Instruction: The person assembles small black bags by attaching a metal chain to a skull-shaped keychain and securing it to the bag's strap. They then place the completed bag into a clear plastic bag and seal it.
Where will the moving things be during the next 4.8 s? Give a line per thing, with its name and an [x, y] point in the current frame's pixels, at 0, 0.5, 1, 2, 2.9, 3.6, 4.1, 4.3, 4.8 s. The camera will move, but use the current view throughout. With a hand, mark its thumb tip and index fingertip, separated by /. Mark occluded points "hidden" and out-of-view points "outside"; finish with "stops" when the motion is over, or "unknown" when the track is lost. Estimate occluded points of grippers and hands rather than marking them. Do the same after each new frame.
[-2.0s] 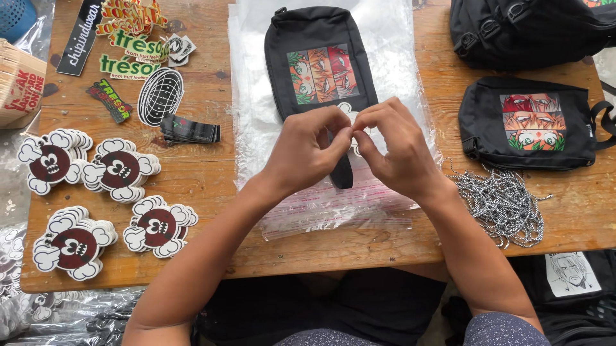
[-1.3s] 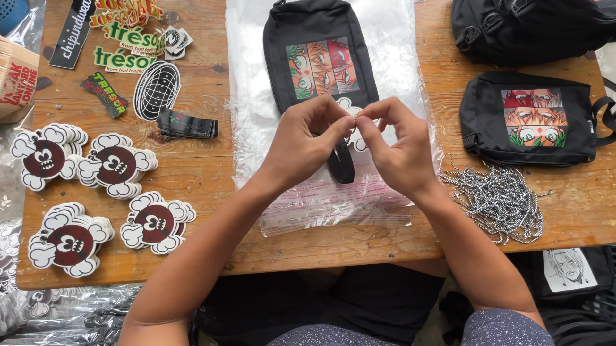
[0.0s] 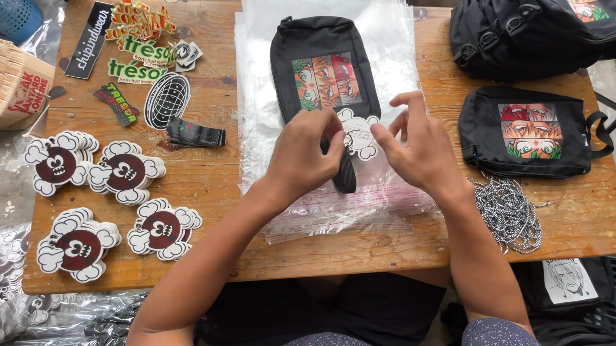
black pouch with anime print: [324, 75] [315, 84] [309, 88] [390, 151] [423, 209] [422, 235] [393, 158] [375, 125] [370, 95]
skull-shaped tag: [357, 134] [360, 119] [308, 89] [385, 165] [413, 223] [433, 251] [378, 158] [372, 120] [356, 100]
thin black-and-white chain cord: [342, 142] [332, 151] [316, 128] [396, 212] [439, 260] [469, 295] [392, 197] [375, 163] [365, 149]
clear plastic bag: [332, 115] [332, 115] [332, 115] [332, 115] [324, 125] [338, 111] [337, 116] [333, 116] [338, 113]
left hand: [342, 133]/[340, 135] [320, 121]/[324, 123] [289, 94]/[283, 92] [385, 154]/[373, 143] [331, 187]/[325, 171] [347, 133]/[334, 138] [366, 149]/[359, 150] [369, 149]/[362, 149] [367, 148]/[364, 144]
right hand: [370, 133]/[386, 105] [367, 115]/[378, 92] [301, 73]/[325, 63] [403, 191]/[403, 169] [427, 232]/[451, 206] [455, 263]/[450, 224] [407, 181]/[409, 158] [388, 160]/[383, 141] [380, 139]/[384, 119]

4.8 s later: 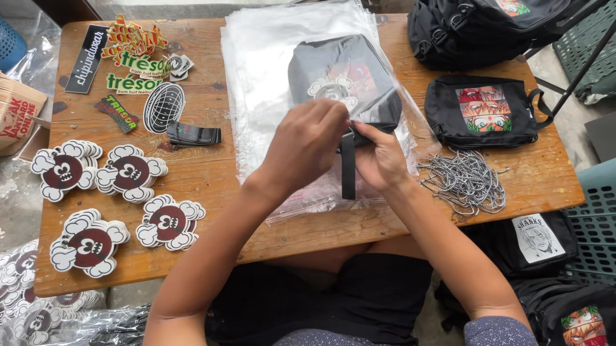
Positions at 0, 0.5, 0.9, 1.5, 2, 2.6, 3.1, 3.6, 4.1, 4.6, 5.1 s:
black pouch with anime print: [344, 88] [340, 93] [339, 101] [354, 101] [355, 101] [356, 94] [356, 95] [346, 87] [339, 91] stops
skull-shaped tag: [332, 94] [328, 86] [328, 92] [343, 102] [344, 105] [344, 97] [345, 101] [340, 101] [339, 100] [338, 99] [334, 99]
thin black-and-white chain cord: [344, 134] [334, 123] hidden hidden hidden hidden hidden hidden hidden hidden hidden
clear plastic bag: [318, 98] [322, 109] [323, 113] [325, 115] [325, 115] [327, 110] [323, 108] [322, 111] [314, 114] [312, 108] [310, 111]
small black rectangular sticker: hidden hidden hidden hidden hidden hidden hidden hidden hidden [184, 129] [177, 106]
left hand: [343, 122]/[341, 120] [339, 171]/[329, 155] [275, 205]/[282, 179] [270, 204]/[270, 195] [274, 203]/[275, 192] [272, 194]/[270, 189] [328, 154]/[316, 136] [338, 119]/[326, 88] [328, 125]/[316, 91] [337, 122]/[319, 89] [331, 121]/[316, 86]
right hand: [356, 125]/[357, 108] [356, 114]/[346, 97] [377, 160]/[363, 125] [365, 163]/[364, 156] [377, 168]/[374, 156] [375, 166]/[377, 147] [406, 153]/[405, 141] [347, 114]/[358, 83] [279, 105]/[283, 90] [194, 135]/[200, 127] [194, 117]/[193, 109]

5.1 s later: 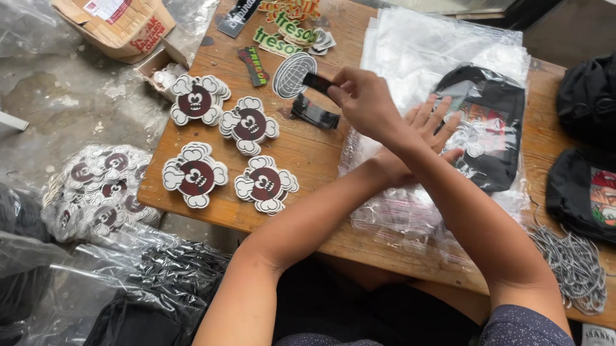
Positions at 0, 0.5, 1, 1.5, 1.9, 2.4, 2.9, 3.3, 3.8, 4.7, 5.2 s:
clear plastic bag: [441, 135] [465, 144] [482, 140] [506, 142] [481, 136] [472, 136] [467, 135] [473, 135] [487, 136] [489, 147] [487, 147]
small black rectangular sticker: [321, 84] [567, 162] [551, 268] [479, 228] hidden hidden hidden hidden hidden hidden hidden
left hand: [456, 152]/[455, 112] [477, 216]/[473, 179] [468, 227]/[477, 211] [521, 199]/[525, 195] [526, 202]/[531, 199] [524, 204]/[530, 200] [527, 202]/[531, 198] [526, 202]/[534, 201] [528, 205]/[533, 203] [424, 223]/[469, 198] [398, 213]/[440, 188]
right hand: [332, 99]/[333, 92] [569, 185]/[573, 175] [570, 306]/[572, 290] [464, 224]/[485, 197] [442, 192]/[465, 166] [445, 184]/[471, 159] [441, 180]/[468, 160] [441, 190]/[472, 168] [458, 188]/[489, 163] [515, 259]/[502, 228] [516, 234]/[496, 214]

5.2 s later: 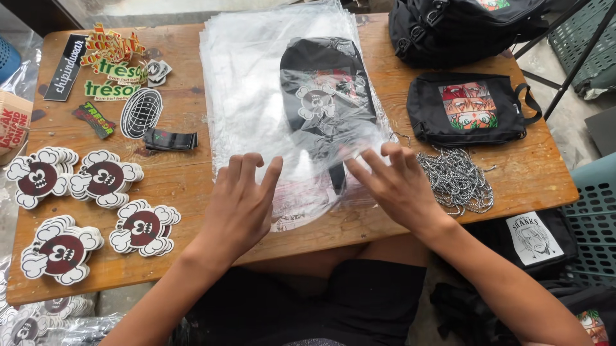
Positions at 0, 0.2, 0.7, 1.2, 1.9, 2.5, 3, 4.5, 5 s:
left hand: [260, 201]/[277, 163] [259, 200]/[272, 163] [258, 203]/[258, 169] [256, 205]/[259, 172] [262, 218]/[268, 184] [246, 226]/[275, 195] [244, 218]/[268, 190] [240, 166]/[264, 154] [240, 152]/[266, 142]
right hand: [371, 174]/[340, 164] [373, 170]/[362, 167] [389, 191]/[379, 189] [391, 177]/[388, 178] [404, 194]/[394, 184] [400, 193]/[399, 193] [399, 194]/[404, 187] [399, 137]/[382, 143] [409, 124]/[396, 128]

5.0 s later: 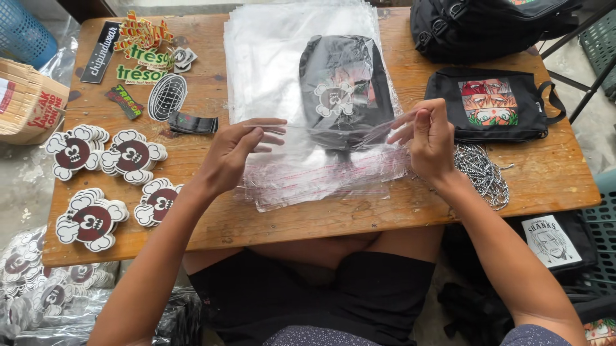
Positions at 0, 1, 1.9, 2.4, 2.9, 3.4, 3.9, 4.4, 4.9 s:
left hand: [261, 131]/[285, 124] [256, 109]/[273, 120] [255, 91]/[266, 104] [254, 97]/[266, 109] [250, 95]/[259, 106] [254, 100]/[251, 111] [260, 98]/[228, 94] [297, 150]/[327, 120] [304, 139]/[324, 110]
right hand: [426, 112]/[413, 116] [414, 85]/[410, 95] [418, 76]/[416, 88] [414, 102]/[407, 111] [401, 86]/[394, 98] [391, 90]/[395, 96] [388, 96]/[397, 98] [388, 94]/[392, 105] [336, 150]/[336, 120]

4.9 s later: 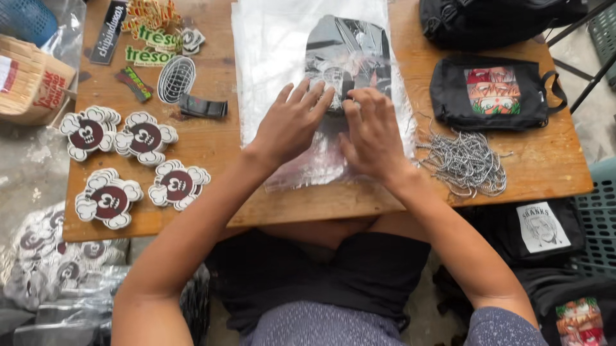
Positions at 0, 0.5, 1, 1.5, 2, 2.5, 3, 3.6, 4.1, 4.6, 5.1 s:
black pouch with anime print: [347, 69] [405, 28] [300, 176] outside outside outside outside outside outside hidden hidden
clear plastic bag: [327, 67] [405, 26] [307, 155] outside outside outside outside outside outside hidden hidden
left hand: [313, 123]/[333, 95] [276, 47]/[259, 9] [223, 188]/[239, 167] outside outside outside outside outside outside [295, 198]/[298, 189] [474, 111]/[477, 95]
right hand: [343, 134]/[345, 105] [465, 37]/[488, 24] [392, 167]/[373, 145] [116, 324]/[106, 307] outside outside outside outside outside/[78, 320] [354, 165]/[346, 153] [556, 120]/[565, 119]

